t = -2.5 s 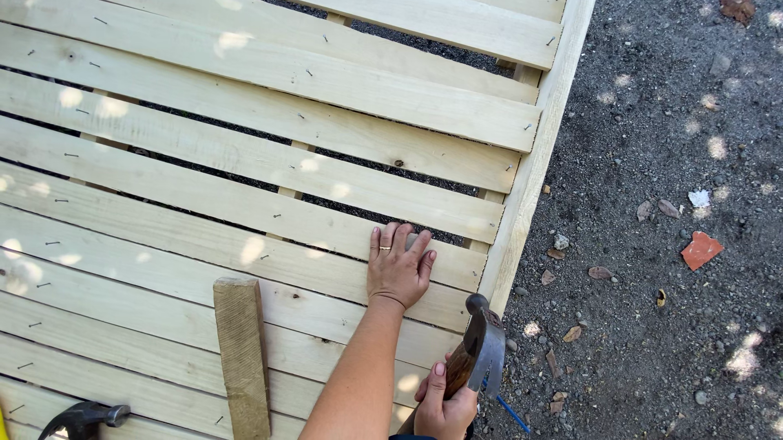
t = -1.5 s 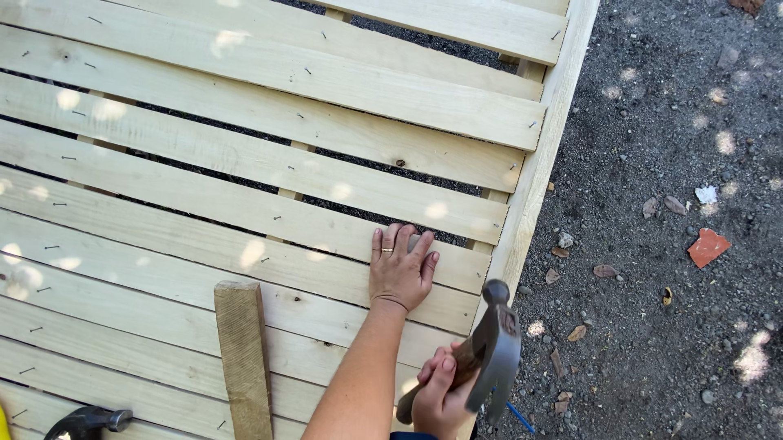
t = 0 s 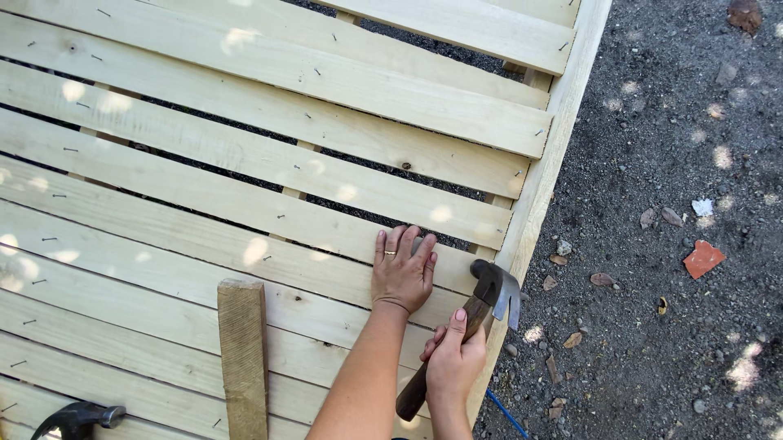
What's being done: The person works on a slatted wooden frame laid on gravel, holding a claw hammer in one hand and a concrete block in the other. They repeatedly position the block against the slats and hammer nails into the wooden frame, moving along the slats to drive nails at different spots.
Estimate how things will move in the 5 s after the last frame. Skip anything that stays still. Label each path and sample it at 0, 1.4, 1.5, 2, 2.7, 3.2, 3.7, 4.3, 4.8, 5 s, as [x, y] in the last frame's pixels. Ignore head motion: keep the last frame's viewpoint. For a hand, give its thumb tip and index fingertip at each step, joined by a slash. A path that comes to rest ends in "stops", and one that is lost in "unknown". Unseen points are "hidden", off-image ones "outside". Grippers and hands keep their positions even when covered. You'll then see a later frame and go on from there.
claw hammer with wooden handle: [471, 320] [535, 245] [536, 247] [536, 249] [529, 255] [532, 251] stops
pale wooden slat: [267, 161] [273, 169] [274, 167] [269, 174] [261, 179] stops
left hand: [434, 254]/[432, 235] [445, 220]/[445, 186] [452, 217]/[453, 186] [457, 222]/[451, 202] [450, 230]/[445, 211] [451, 227]/[449, 212] stops
right hand: [460, 316]/[450, 326] [506, 256]/[512, 252] [507, 256]/[513, 252] [506, 260]/[513, 255] [498, 266]/[504, 261] [501, 267]/[507, 261] stops

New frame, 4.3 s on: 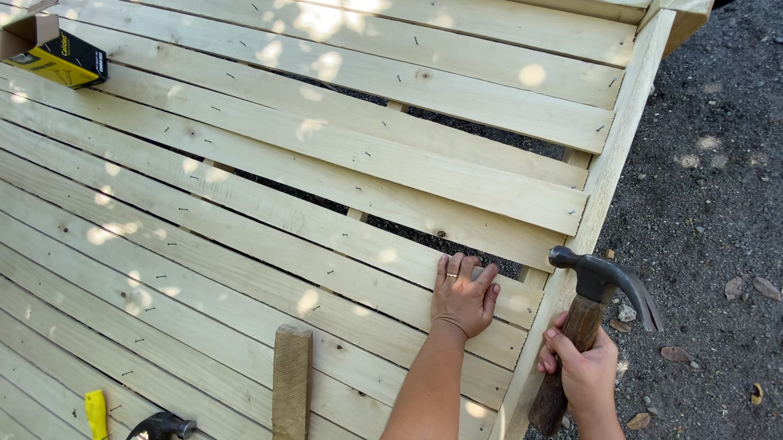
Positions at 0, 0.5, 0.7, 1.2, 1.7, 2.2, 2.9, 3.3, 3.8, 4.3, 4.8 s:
claw hammer with wooden handle: [585, 318] [586, 316] [585, 319] [583, 319] [584, 319] [580, 321] [579, 322] [580, 322] [562, 346] [547, 422] [513, 380]
right hand: [549, 331]/[555, 324] [552, 331]/[557, 323] [551, 332]/[557, 324] [550, 332]/[555, 325] [549, 331]/[555, 324] [546, 331]/[554, 325] [546, 332]/[551, 325] [546, 332]/[554, 325] [528, 356]/[535, 350] [502, 411]/[515, 411] [485, 380]/[499, 375]

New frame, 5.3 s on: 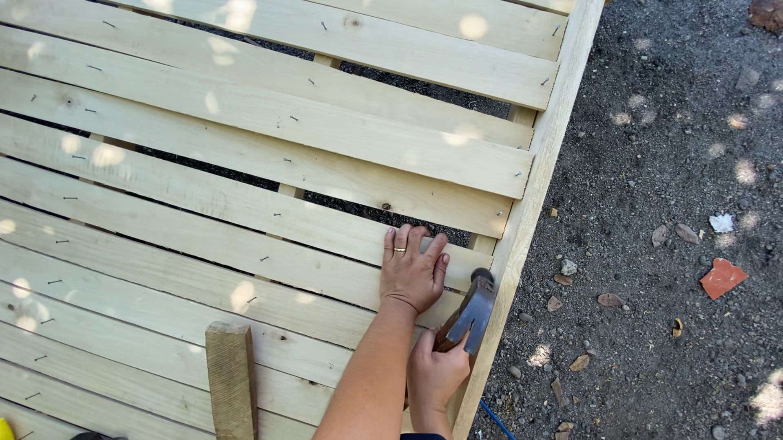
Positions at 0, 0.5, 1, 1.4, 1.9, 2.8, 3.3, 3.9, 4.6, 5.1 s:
claw hammer with wooden handle: [462, 324] [476, 335] [462, 353] [478, 374] [481, 368] [519, 301] [537, 221] [528, 229] [526, 209] [534, 214]
left hand: [446, 255]/[445, 237] [445, 257]/[443, 237] [444, 255]/[444, 235] [444, 253]/[444, 233] [443, 257]/[443, 239] [447, 249]/[443, 218] [437, 255]/[429, 216] [426, 263]/[420, 226] [443, 235]/[435, 192] [441, 185]/[447, 161]
right hand: [431, 329]/[441, 327] [435, 328]/[443, 325] [432, 332]/[442, 329] [435, 353]/[444, 350] [438, 355]/[448, 355] [492, 303]/[502, 307] [520, 219]/[545, 229] [511, 225]/[527, 236] [509, 200]/[534, 208] [522, 210]/[547, 216]

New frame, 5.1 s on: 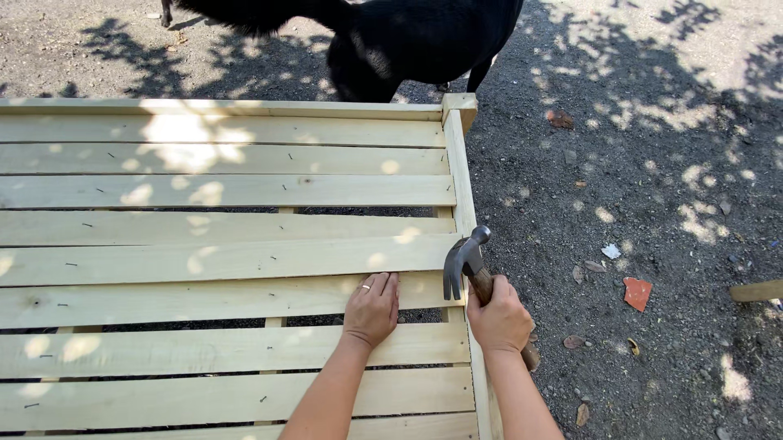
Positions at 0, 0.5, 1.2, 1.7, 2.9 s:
claw hammer with wooden handle: [482, 285] [483, 291] [477, 282] [385, 310] [377, 327]
left hand: [401, 283]/[399, 263] [427, 317]/[399, 272] [423, 311]/[402, 267] [347, 298]/[346, 288] [314, 359]/[292, 341]
right hand: [472, 284]/[492, 283] [470, 291]/[493, 282] [464, 281]/[485, 279] [374, 314]/[396, 312] [369, 347]/[383, 315]

